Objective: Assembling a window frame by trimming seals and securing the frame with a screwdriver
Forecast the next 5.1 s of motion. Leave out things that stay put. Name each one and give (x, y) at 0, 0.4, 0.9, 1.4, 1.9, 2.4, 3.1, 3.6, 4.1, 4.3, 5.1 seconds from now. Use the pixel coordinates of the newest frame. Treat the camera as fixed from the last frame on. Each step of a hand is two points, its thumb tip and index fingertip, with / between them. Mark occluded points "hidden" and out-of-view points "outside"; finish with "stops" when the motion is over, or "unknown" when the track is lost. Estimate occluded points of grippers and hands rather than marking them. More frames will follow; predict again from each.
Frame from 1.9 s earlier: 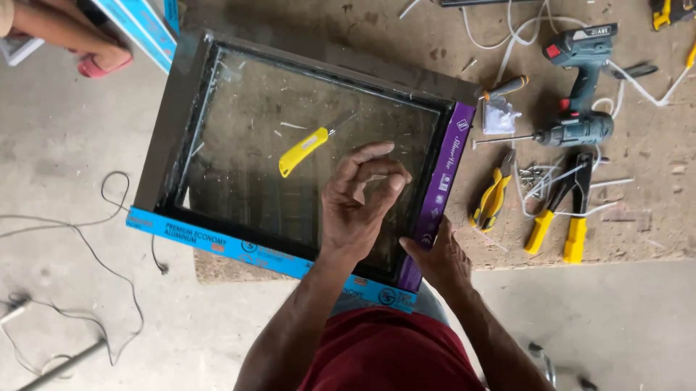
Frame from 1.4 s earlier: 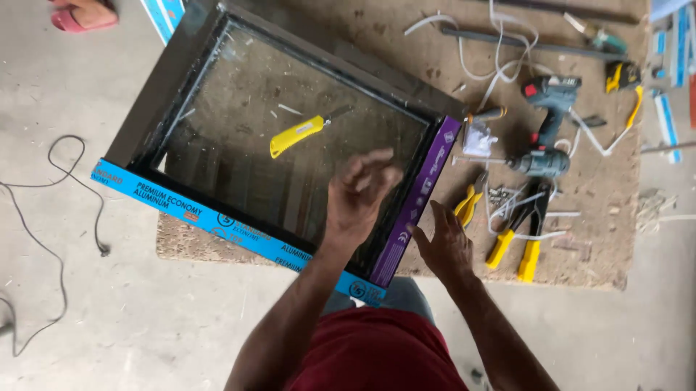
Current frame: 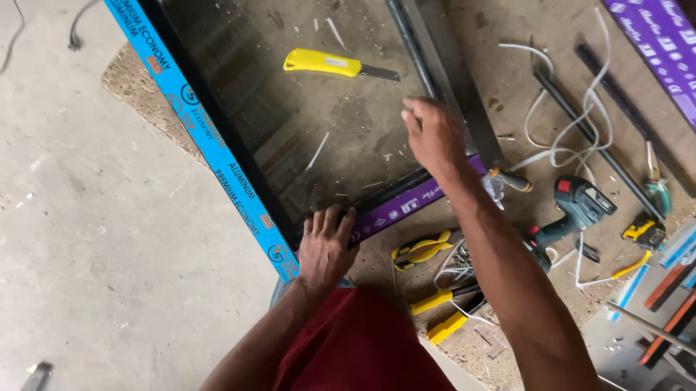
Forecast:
aluminum window frame with glass pane: (304, 98) (306, 86) (306, 86) (315, 100) (318, 113) (315, 124) (319, 136) stops
screwdriver with black and orange handle: (503, 177) (503, 177) (504, 182) (570, 183) (512, 171) (504, 163) (514, 156) (526, 161) (521, 149) (529, 159) (523, 155)
left hand: (354, 243)/(354, 210) (346, 179)/(335, 149) (396, 144)/(395, 128) (424, 213)/(415, 174) (413, 200)/(410, 175) (406, 192)/(409, 175) (505, 153)/(500, 135) (514, 157)/(513, 152) (516, 139)/(510, 143) (515, 148)/(508, 151) (515, 149)/(510, 148)
right hand: (402, 116)/(398, 103) (543, 122)/(540, 113) (500, 189)/(508, 178) (566, 188)/(570, 182) (561, 181)/(516, 166) (501, 166)/(510, 156) (532, 167)/(520, 168) (519, 159)/(525, 164) (516, 158)/(536, 173) (527, 170)/(542, 178) (514, 162)/(528, 169)

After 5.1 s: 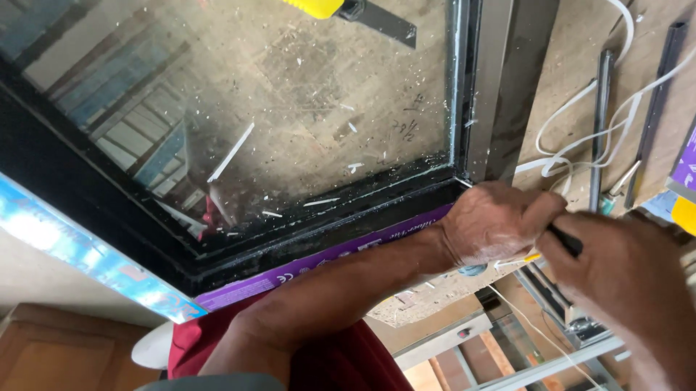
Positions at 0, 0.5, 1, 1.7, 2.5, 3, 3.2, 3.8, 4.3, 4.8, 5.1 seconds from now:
aluminum window frame with glass pane: (261, 87) (261, 87) (261, 87) (261, 87) (255, 78) (254, 92) (257, 101) (286, 138) stops
screwdriver with black and orange handle: (557, 234) (553, 245) (549, 250) (541, 249) (521, 230) (529, 220) (522, 222) (502, 223) (472, 220) (454, 251) (384, 315)
long dark glazing bead strip: (328, 228) (328, 228) (328, 228) (328, 228) (316, 226) (318, 221) (317, 220) (322, 220) (420, 166) (176, 297) (221, 341)
left hand: (549, 215)/(546, 217) (550, 209)/(543, 218) (548, 223)/(545, 221) (535, 229)/(554, 209) (415, 182)/(414, 159) (418, 183)/(410, 157) (421, 186)/(410, 163) (406, 163)/(413, 160) (422, 160)/(422, 140) (45, 205)/(112, 205) outside/(90, 318)
right hand: (542, 236)/(551, 248) (533, 240)/(546, 262) (532, 236)/(543, 264) (523, 240)/(533, 250) (509, 244)/(522, 233) (525, 234)/(542, 212) (517, 234)/(535, 216) (493, 233)/(509, 212) (471, 226)/(467, 219) (442, 265)/(445, 247) (357, 327)/(363, 317)

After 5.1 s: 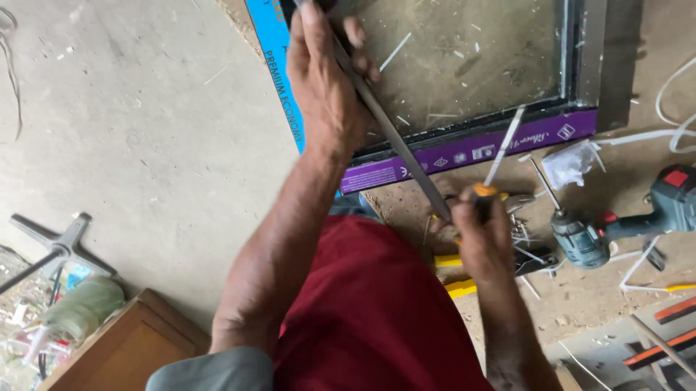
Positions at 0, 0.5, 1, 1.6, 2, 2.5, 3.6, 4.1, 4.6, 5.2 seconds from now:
aluminum window frame with glass pane: (446, 49) (446, 49) (446, 49) outside outside outside outside stops
screwdriver with black and orange handle: (484, 194) (527, 249) (523, 254) (437, 217) (437, 186) (501, 209) (213, 26) (165, 51) outside outside
long dark glazing bead strip: (375, 109) (510, 112) (570, 188) (542, 197) (540, 178) hidden hidden hidden hidden hidden
left hand: (308, 7)/(342, 13) (458, 236)/(446, 241) (375, 162)/(378, 156) outside outside outside outside outside outside outside
right hand: (458, 203)/(463, 202) (497, 237)/(502, 247) (513, 251)/(516, 257) (432, 205)/(432, 200) (429, 171)/(433, 184) (490, 194)/(493, 201) (196, 7)/(223, 21) (146, 29)/(164, 46) outside outside

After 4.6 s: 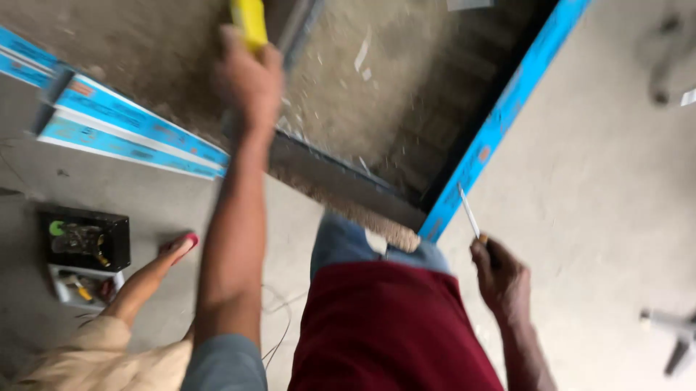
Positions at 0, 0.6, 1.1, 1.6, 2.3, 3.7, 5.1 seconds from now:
aluminum window frame with glass pane: (391, 76) (391, 76) (371, 107) (368, 121) (364, 137) stops
yellow utility knife: (250, 20) (246, 51) stops
screwdriver with black and orange handle: (482, 240) (463, 265) (453, 237) (459, 214) (466, 241) (468, 236) (463, 264)
left hand: (266, 50)/(245, 34) (238, 52)/(219, 35) (400, 231)/(399, 212) (409, 235)/(423, 188) (450, 254)/(479, 225) (471, 233)/(470, 228) (466, 247)/(465, 253)
right hand: (476, 251)/(476, 248) (457, 275)/(469, 258) (447, 239)/(453, 241) (461, 216)/(468, 224) (457, 232)/(465, 249) (458, 227)/(465, 238) (455, 250)/(453, 253)

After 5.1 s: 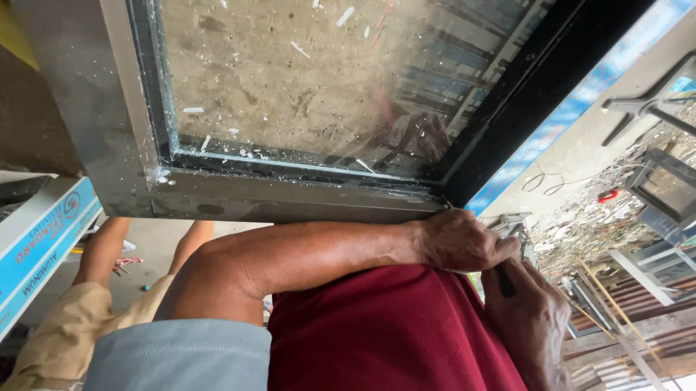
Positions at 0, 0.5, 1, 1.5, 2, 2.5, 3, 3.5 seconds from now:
screwdriver with black and orange handle: (501, 275) (494, 283) (508, 271) (508, 266) (485, 283) (478, 283) (511, 264) (521, 268)
left hand: (499, 239)/(499, 247) (495, 242)/(495, 249) (502, 238)/(509, 244) (498, 235)/(505, 240) (490, 244)/(493, 250) (485, 243)/(490, 250) (506, 242)/(511, 242) (511, 232)/(516, 236)
right hand: (492, 263)/(490, 266) (485, 264)/(486, 277) (495, 269)/(500, 274) (490, 261)/(497, 270) (478, 267)/(478, 281) (475, 266)/(473, 284) (499, 264)/(504, 270) (509, 259)/(512, 263)

